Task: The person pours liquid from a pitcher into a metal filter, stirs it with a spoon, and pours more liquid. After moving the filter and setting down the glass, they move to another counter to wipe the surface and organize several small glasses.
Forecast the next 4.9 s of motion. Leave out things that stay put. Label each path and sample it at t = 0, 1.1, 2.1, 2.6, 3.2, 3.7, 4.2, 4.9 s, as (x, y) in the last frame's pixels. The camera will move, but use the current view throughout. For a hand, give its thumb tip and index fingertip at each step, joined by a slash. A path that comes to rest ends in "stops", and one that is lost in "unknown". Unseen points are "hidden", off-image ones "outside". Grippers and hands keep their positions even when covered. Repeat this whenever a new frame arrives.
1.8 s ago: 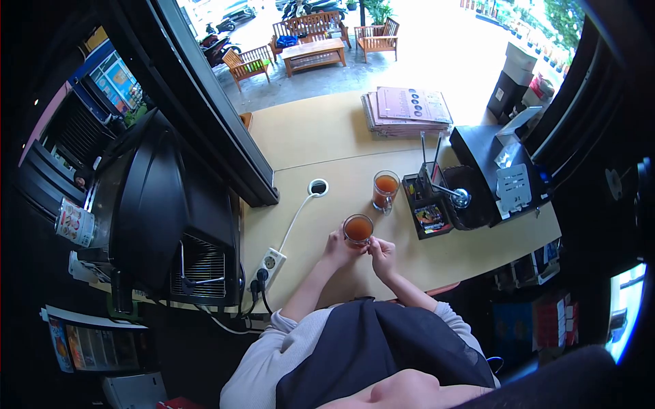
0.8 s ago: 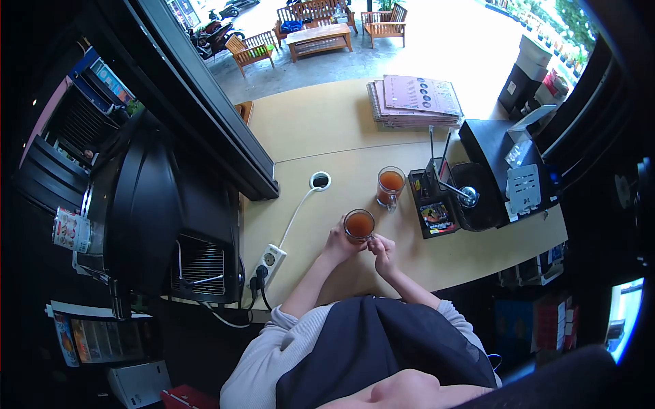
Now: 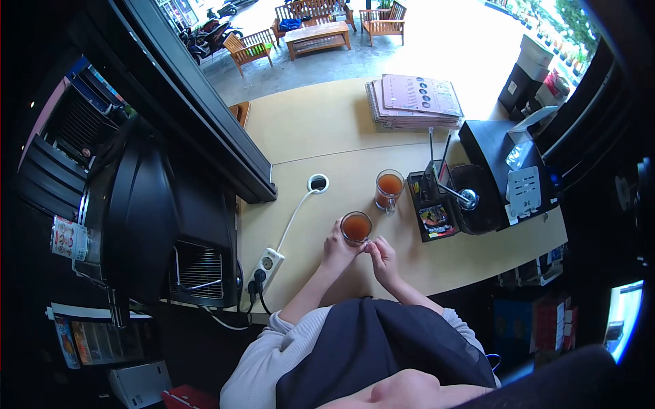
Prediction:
glass mug of tea: (355, 229) (355, 209) (355, 195) (355, 194) (357, 200) stops
left hand: (367, 240)/(344, 215) (365, 223)/(344, 202) (365, 210)/(342, 188) (361, 213)/(339, 191) (345, 258)/(343, 241) (294, 322)/(287, 306) (224, 398)/(212, 389) (189, 387)/(182, 378)
right hand: (371, 241)/(369, 249) (367, 223)/(367, 233) (367, 208)/(366, 215) (367, 209)/(370, 206) (352, 267)/(365, 242) (305, 327)/(299, 305) unknown

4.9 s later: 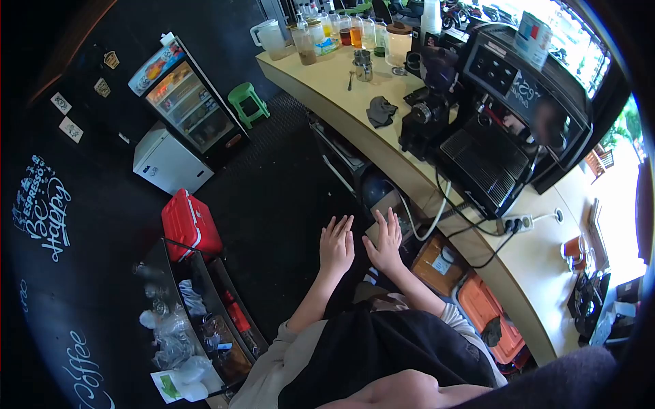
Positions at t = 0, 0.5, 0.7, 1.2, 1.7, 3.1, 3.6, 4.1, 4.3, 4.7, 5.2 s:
dark gray cloth: (381, 111) (381, 111) (381, 111) (380, 108) (283, 97) (174, 165) (158, 196) (148, 226) (146, 235) (145, 244) (141, 245)
left hand: (349, 229)/(351, 214) (338, 160)/(340, 155) (340, 139)/(342, 135) (316, 105)/(320, 101) (270, 107)/(272, 101) (167, 174)/(161, 178) (150, 205)/(145, 208) (139, 232)/(137, 235) (139, 239)/(136, 242) (137, 249)/(135, 252) (133, 259)/(133, 262)

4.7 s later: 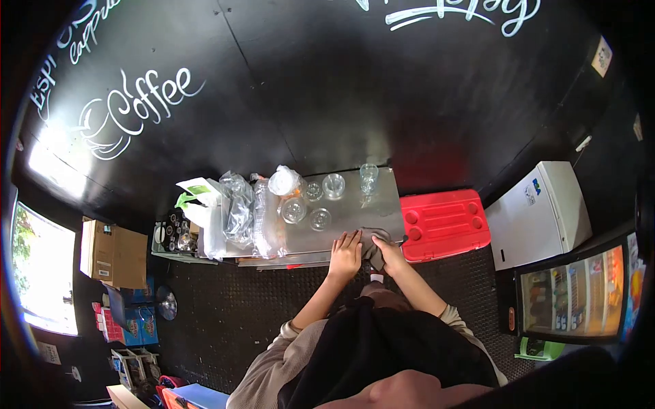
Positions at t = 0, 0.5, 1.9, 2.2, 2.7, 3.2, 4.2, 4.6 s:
dark gray cloth: (374, 247) (399, 205) (408, 206) (406, 190) (394, 195) (394, 209) (390, 205) (393, 202)
empty clear glass mug: (368, 178) (368, 178) (364, 181) (352, 184) (344, 194) (349, 194) (342, 209) (344, 215)
left hand: (359, 243)/(359, 228) (364, 201)/(362, 194) (372, 186)/(363, 197) (360, 190)/(352, 202) (352, 201)/(344, 214) (356, 200)/(348, 213) (350, 216)/(343, 229) (352, 223)/(345, 234)
right hand: (374, 235)/(370, 234) (397, 194)/(397, 193) (407, 200)/(405, 199) (403, 187)/(403, 183) (397, 209)/(392, 193) (399, 224)/(393, 210) (384, 222)/(380, 203) (388, 216)/(387, 200)

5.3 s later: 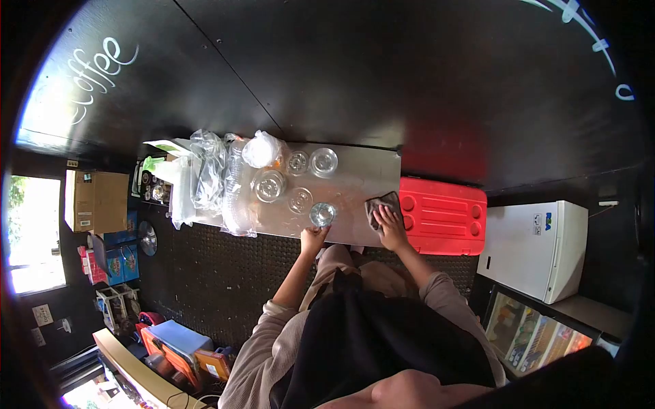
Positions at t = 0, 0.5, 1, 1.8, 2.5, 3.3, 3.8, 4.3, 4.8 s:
dark gray cloth: (383, 211) (370, 211) (381, 219) (381, 220) (377, 225) (382, 219) (392, 171) (383, 213) (385, 168)
right hand: (378, 228)/(373, 208) (368, 229)/(357, 213) (387, 208)/(383, 203) (369, 228)/(365, 210) (370, 236)/(360, 222) (383, 229)/(376, 218) (387, 181)/(386, 165) (387, 222)/(376, 210) (379, 174)/(376, 158)

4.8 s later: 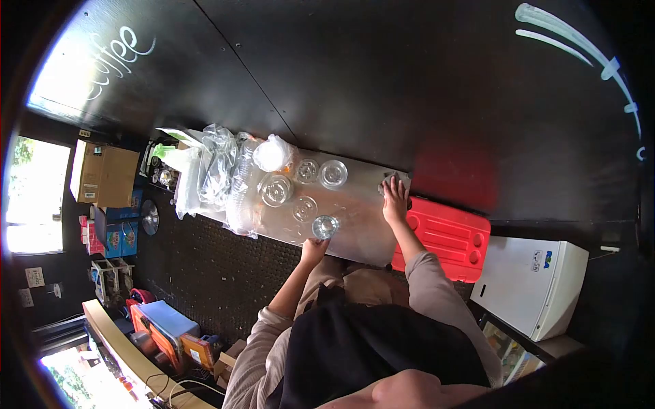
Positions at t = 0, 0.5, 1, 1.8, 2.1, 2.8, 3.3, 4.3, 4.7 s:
dark gray cloth: (394, 189) (382, 228) (374, 209) (373, 208) (377, 231) (385, 192) (362, 203) (352, 229) (375, 208)
empty clear glass mug: (324, 228) (326, 227) (327, 226) (326, 226) (327, 227) (328, 227) (328, 227) (299, 234) (293, 234)
left hand: (329, 236)/(323, 244) (330, 236)/(323, 243) (329, 235)/(322, 244) (329, 236)/(322, 242) (329, 236)/(321, 242) (328, 237)/(321, 242) (327, 238)/(320, 244) (300, 243)/(300, 250) (295, 243)/(297, 248)
right hand: (387, 194)/(386, 178) (384, 237)/(374, 224) (369, 219)/(363, 203) (367, 216)/(362, 200) (374, 240)/(367, 227) (377, 192)/(375, 178) (359, 211)/(349, 200) (351, 237)/(337, 229) (365, 214)/(361, 201)

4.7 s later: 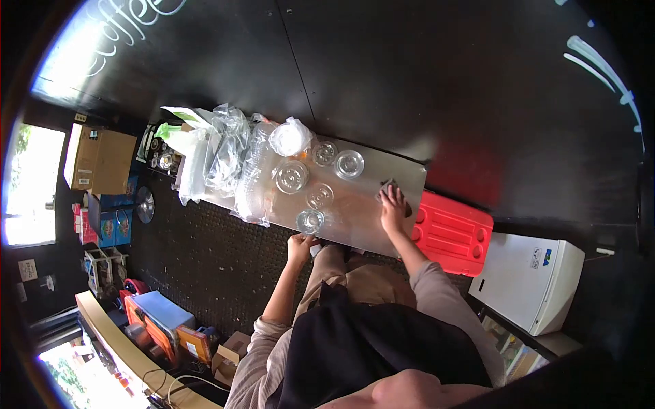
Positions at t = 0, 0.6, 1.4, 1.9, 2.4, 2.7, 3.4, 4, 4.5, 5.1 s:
dark gray cloth: (393, 198) (388, 237) (354, 233) (313, 227) (301, 221) (377, 236) (304, 223) (308, 212) (289, 215) (377, 223)
empty clear glass mug: (310, 222) (296, 211) (273, 210) (253, 210) (251, 206) (272, 203) (250, 204) (246, 208) (251, 207) (275, 206)
left hand: (313, 232)/(314, 237) (295, 222)/(290, 232) (273, 220)/(269, 230) (255, 221)/(254, 229) (253, 216)/(252, 225) (271, 215)/(266, 223) (252, 215)/(251, 223) (248, 220)/(247, 229) (253, 219)/(252, 227) (274, 218)/(267, 227)
right hand: (383, 204)/(379, 191) (384, 245)/(374, 238) (348, 241)/(338, 234) (306, 237)/(299, 230) (296, 230)/(288, 221) (370, 245)/(366, 230) (297, 233)/(288, 220) (298, 221)/(293, 204) (281, 224)/(273, 212) (370, 231)/(364, 216)

